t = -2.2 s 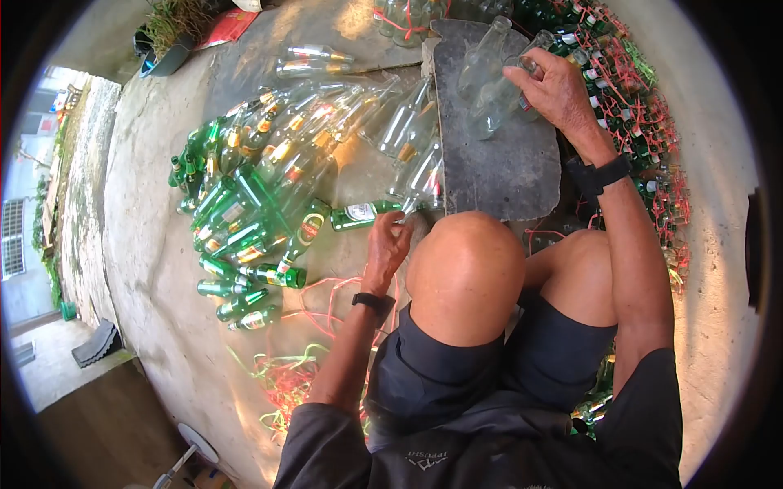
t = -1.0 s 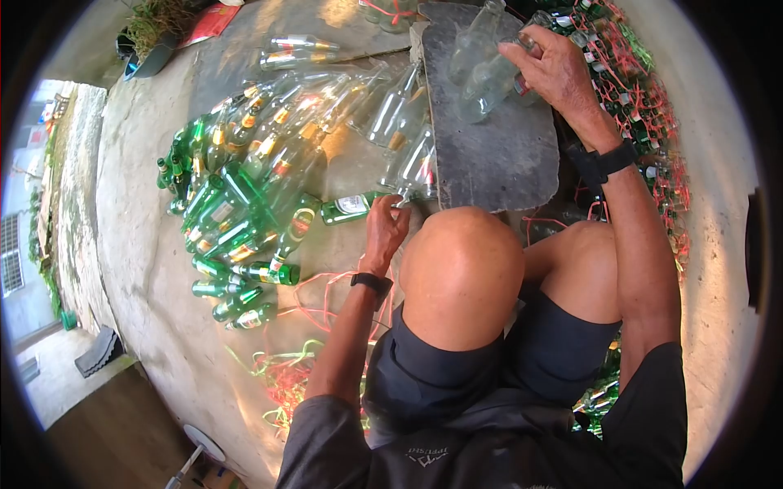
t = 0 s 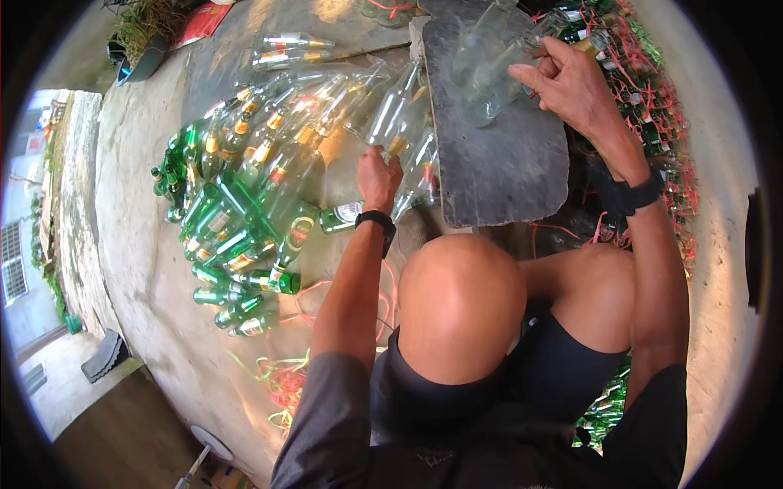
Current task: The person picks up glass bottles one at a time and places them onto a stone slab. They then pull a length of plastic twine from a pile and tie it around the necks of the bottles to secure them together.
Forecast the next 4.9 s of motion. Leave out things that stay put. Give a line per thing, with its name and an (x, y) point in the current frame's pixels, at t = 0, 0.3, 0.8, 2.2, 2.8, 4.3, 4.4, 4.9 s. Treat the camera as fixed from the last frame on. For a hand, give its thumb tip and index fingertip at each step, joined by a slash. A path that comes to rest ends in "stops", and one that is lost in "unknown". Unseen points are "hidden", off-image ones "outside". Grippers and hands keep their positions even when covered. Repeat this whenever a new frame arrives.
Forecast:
clear bottle with gold foil neck: (414, 122) (411, 122) (403, 116) (474, 200) (547, 169) (539, 98) (538, 100) (533, 93)
left hand: (392, 158)/(378, 148) (399, 155)/(388, 151) (385, 141)/(381, 151) (413, 166)/(386, 175) (542, 138)/(506, 111) (404, 243)/(403, 239) (407, 243)/(405, 240) (413, 229)/(399, 218)
right hand: (516, 71)/(537, 69) (524, 75)/(537, 60) (544, 90)/(555, 77) (452, 202)/(463, 148) (533, 130)/(557, 124) (549, 75)/(557, 73) (550, 75)/(557, 72) (556, 102)/(562, 69)

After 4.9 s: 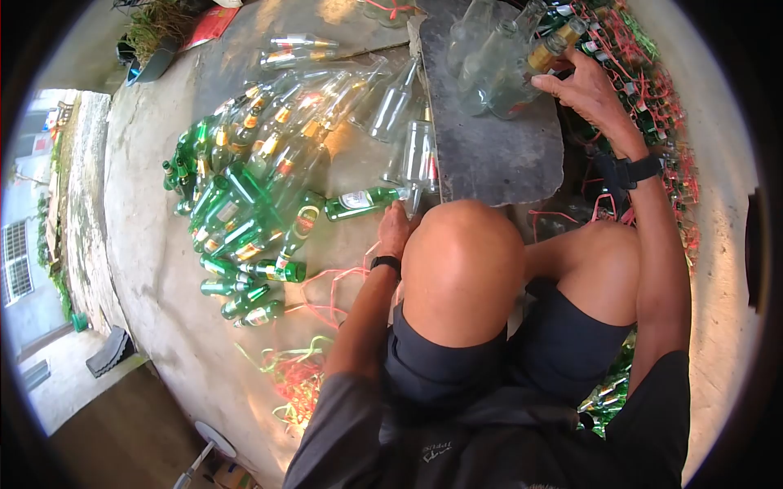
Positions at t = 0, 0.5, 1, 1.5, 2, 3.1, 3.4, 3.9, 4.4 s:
clear glass bottle: (417, 155) (418, 154) (412, 159) (364, 179) (457, 128) (571, 143) (576, 122) (562, 105) (560, 102)
left hand: (415, 217)/(402, 208) (418, 212)/(409, 210) (408, 198)/(402, 209) (368, 202)/(368, 224) (365, 158)/(340, 170) (495, 243)/(498, 205) (478, 269)/(499, 243) stops
right hand: (540, 83)/(546, 54) (555, 96)/(561, 72) (565, 97)/(572, 82) (560, 95)/(567, 87) (470, 155)/(469, 107) (569, 103)/(583, 97) (584, 90)/(596, 93) (576, 79)/(585, 81) (573, 77)/(579, 72)

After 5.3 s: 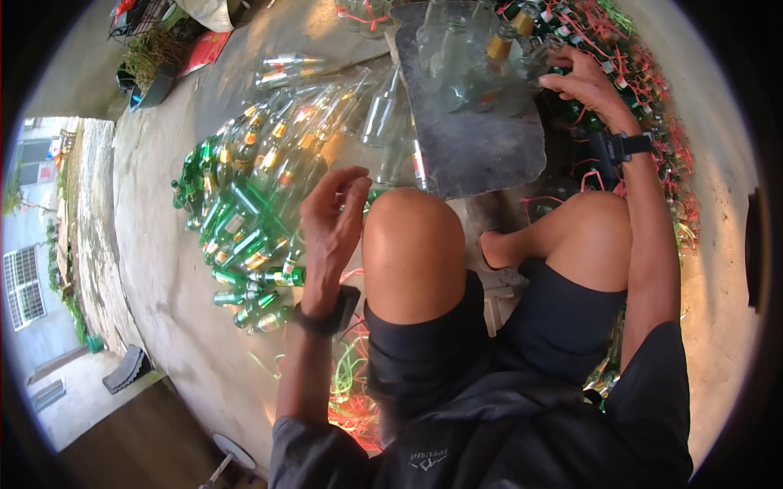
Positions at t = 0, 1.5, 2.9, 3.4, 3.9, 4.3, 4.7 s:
clear glass bottle: (519, 83) (460, 54) stops
clear greenish glass bottle: (393, 159) (393, 144) (398, 122) (455, 109) (466, 101) stops
left hand: (368, 182)/(367, 176) (399, 168)/(382, 170) (399, 198)/(361, 149) (422, 179)/(399, 148) (392, 220)/(383, 204) (388, 225)/(381, 209) (381, 216)/(374, 196)
right hand: (544, 77)/(549, 54) (582, 109)/(577, 94) (420, 47)/(454, 69) (459, 53)/(489, 63) (475, 66)/(499, 67) (480, 71)/(503, 72) (481, 71)/(496, 72)

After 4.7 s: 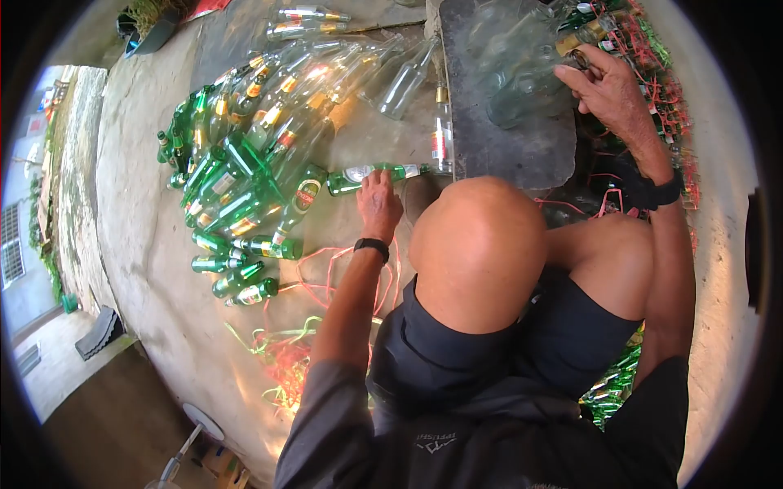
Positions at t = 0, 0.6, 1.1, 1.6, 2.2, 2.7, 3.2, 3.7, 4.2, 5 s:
clear greenish glass bottle: (529, 94) (524, 89) (521, 93) (522, 90) (528, 88) (526, 82) (532, 80) (535, 79) (544, 80) (544, 80)
green bottle with white label: (365, 177) (363, 172) (344, 202) (313, 223) stops
clear bottle with gold neck and red label: (442, 137) (442, 137) (442, 137) (442, 137) (442, 137) (442, 137) (438, 119) (439, 126) (404, 154) (460, 115)
left hand: (392, 194)/(388, 171) (395, 180)/(397, 168) (372, 197)/(374, 183) (344, 204)/(340, 193) (356, 192)/(347, 180) (439, 155)/(420, 148) (455, 150)/(436, 153) (450, 149)/(440, 156) (415, 181)/(405, 185) (437, 161)/(418, 102)
right hand: (558, 68)/(570, 73) (561, 72)/(560, 55) (564, 73)/(563, 58) (565, 72)/(566, 63) (563, 76)/(564, 59) (560, 78)/(559, 58) (567, 85)/(567, 59) (565, 83)/(563, 56) (583, 107)/(587, 95) (510, 97)/(522, 53)

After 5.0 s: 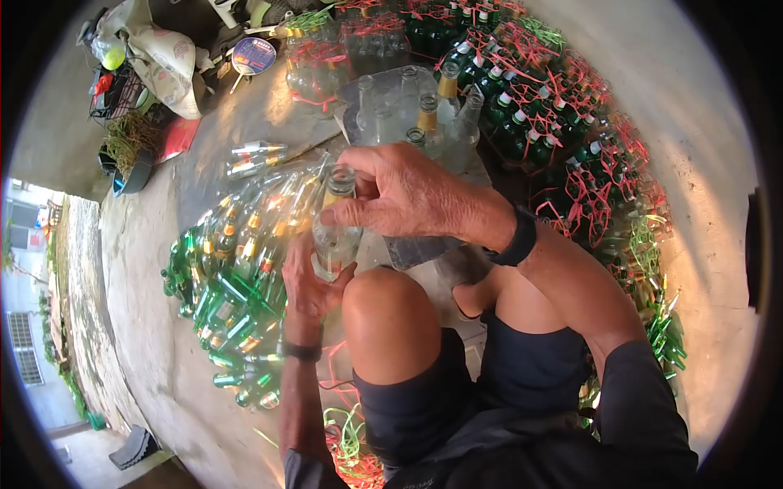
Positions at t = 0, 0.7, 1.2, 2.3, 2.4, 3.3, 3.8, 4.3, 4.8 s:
clear bottle with gold neck and red label: (336, 235) (425, 212) (441, 189) (441, 174) (440, 173) (431, 149) stops
clear glass bottle: (342, 193) (342, 193) (342, 193) (342, 193) (342, 193) (342, 193) (344, 181) (339, 191) (325, 230)
left hand: (352, 263)/(320, 229) (365, 268)/(339, 244) (363, 303)/(345, 285) (371, 329)/(356, 313) (379, 323)/(365, 307) (343, 226)/(326, 218) (351, 205)/(333, 195) (352, 213)/(331, 209) (348, 258)/(314, 241)
right hand: (333, 225)/(344, 181) (421, 153)/(445, 148) (452, 154)/(467, 148) (456, 149)/(461, 143) (455, 148)/(459, 141) (489, 147)/(482, 112) (508, 118)/(504, 83) (507, 129)/(503, 98) (439, 150)/(424, 124)

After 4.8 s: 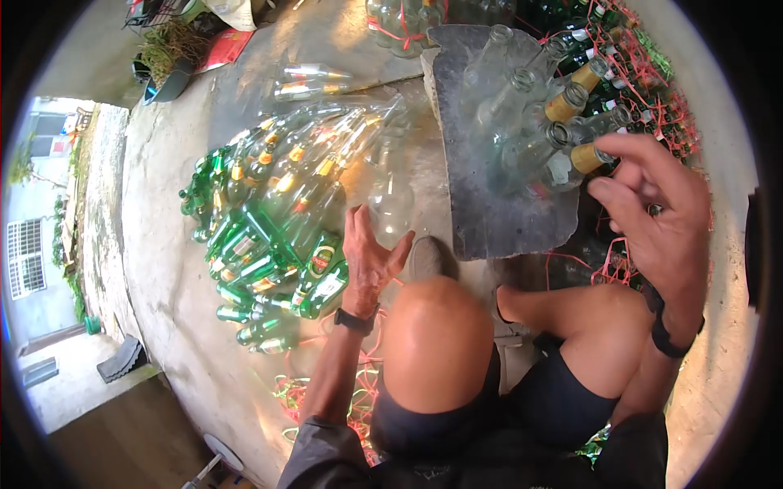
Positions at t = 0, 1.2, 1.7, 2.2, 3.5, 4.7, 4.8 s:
clear glass bottle: (390, 196) (466, 237) (574, 259) (601, 213) (599, 188) (597, 176) (598, 175)
left hand: (409, 235)/(373, 205) (468, 262)/(435, 211) (391, 286)/(376, 268) (390, 297)/(377, 279) unknown
right hand: (605, 183)/(602, 141) (500, 206)/(527, 192) (622, 206)/(638, 199) (636, 182)/(651, 190) (616, 214)/(622, 168) (574, 210)/(571, 171) (574, 211)/(570, 170)

